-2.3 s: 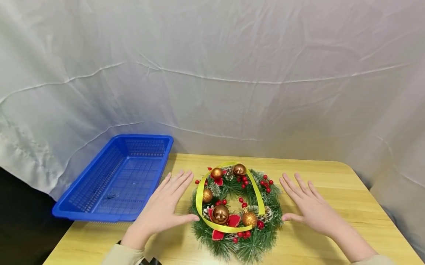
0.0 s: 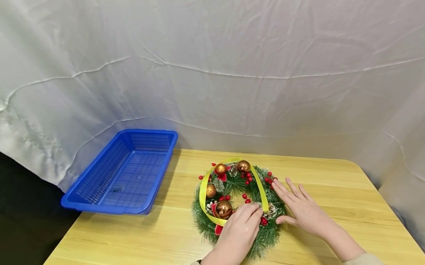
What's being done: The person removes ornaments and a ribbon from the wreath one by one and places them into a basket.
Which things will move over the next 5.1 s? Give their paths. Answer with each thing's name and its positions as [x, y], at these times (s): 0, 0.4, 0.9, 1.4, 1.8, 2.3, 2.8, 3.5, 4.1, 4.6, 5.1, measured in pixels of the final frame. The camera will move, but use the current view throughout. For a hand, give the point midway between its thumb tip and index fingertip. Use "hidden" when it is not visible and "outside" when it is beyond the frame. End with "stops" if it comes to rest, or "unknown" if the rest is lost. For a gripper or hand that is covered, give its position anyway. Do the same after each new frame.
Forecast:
gold glitter ball ornament: hidden hidden hidden [257, 217] [256, 216] [257, 215] [256, 210] [223, 187] [177, 179] [152, 179] [136, 182]
left hand: [262, 215] [262, 215] [261, 215] [260, 214] [259, 214] [260, 213] [261, 208] [226, 186] [180, 179] [156, 178] [138, 180]

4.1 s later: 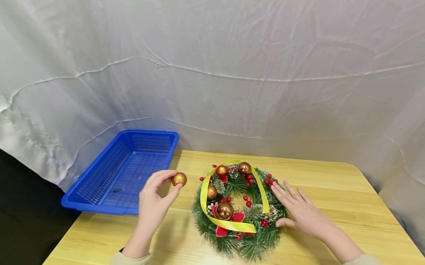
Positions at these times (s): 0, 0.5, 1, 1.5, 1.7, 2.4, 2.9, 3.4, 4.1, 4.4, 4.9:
gold glitter ball ornament: [179, 180] [154, 179] [137, 182] [126, 180] [124, 181] [129, 181] [136, 189] [134, 205] stops
left hand: [181, 179] [157, 178] [140, 181] [127, 179] [124, 179] [131, 178] [139, 186] [140, 186] [173, 181] [198, 190] [222, 203]

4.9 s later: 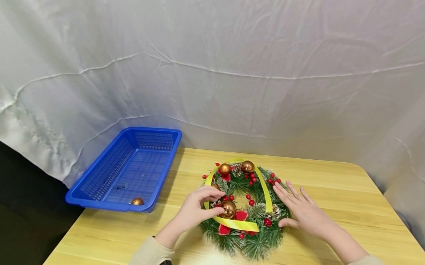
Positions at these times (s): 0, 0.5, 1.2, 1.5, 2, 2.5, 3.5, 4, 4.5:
shiny bronze ball ornament: [228, 209] [228, 210] [229, 209] [228, 204] [217, 193] [198, 186] [164, 182] [145, 180] [132, 174]
left hand: [225, 202] [232, 206] [233, 206] [232, 202] [221, 192] [200, 185] [166, 181] [146, 179] [132, 173]

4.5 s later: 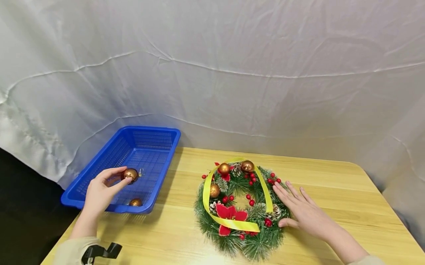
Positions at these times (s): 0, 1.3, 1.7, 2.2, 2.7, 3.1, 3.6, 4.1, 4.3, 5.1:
shiny bronze ball ornament: [130, 176] [121, 176] [117, 177] [144, 189] stops
left hand: [130, 173] [125, 171] [125, 172] [121, 167] [147, 162] [184, 173] [214, 183] [217, 187] stops

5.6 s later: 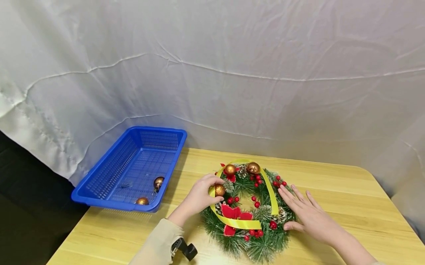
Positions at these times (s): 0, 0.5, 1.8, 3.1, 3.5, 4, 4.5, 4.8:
left hand: [226, 190] [226, 191] [227, 193] [226, 187] [224, 186] [223, 185] [220, 183] [220, 183]

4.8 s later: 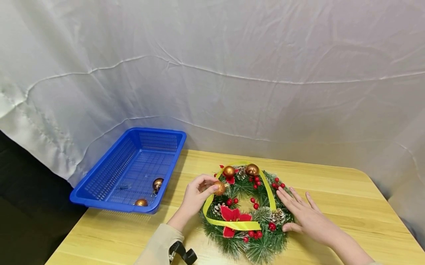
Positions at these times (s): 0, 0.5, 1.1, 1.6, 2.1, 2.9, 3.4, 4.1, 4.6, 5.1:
gold glitter ball ornament: [218, 188] [215, 184] [198, 174] [177, 170] [157, 172] [133, 169] [136, 174] [138, 183] [146, 191] [146, 191]
left hand: [219, 184] [215, 180] [198, 171] [176, 167] [156, 167] [134, 165] [138, 169] [140, 179] [140, 174] [150, 160]

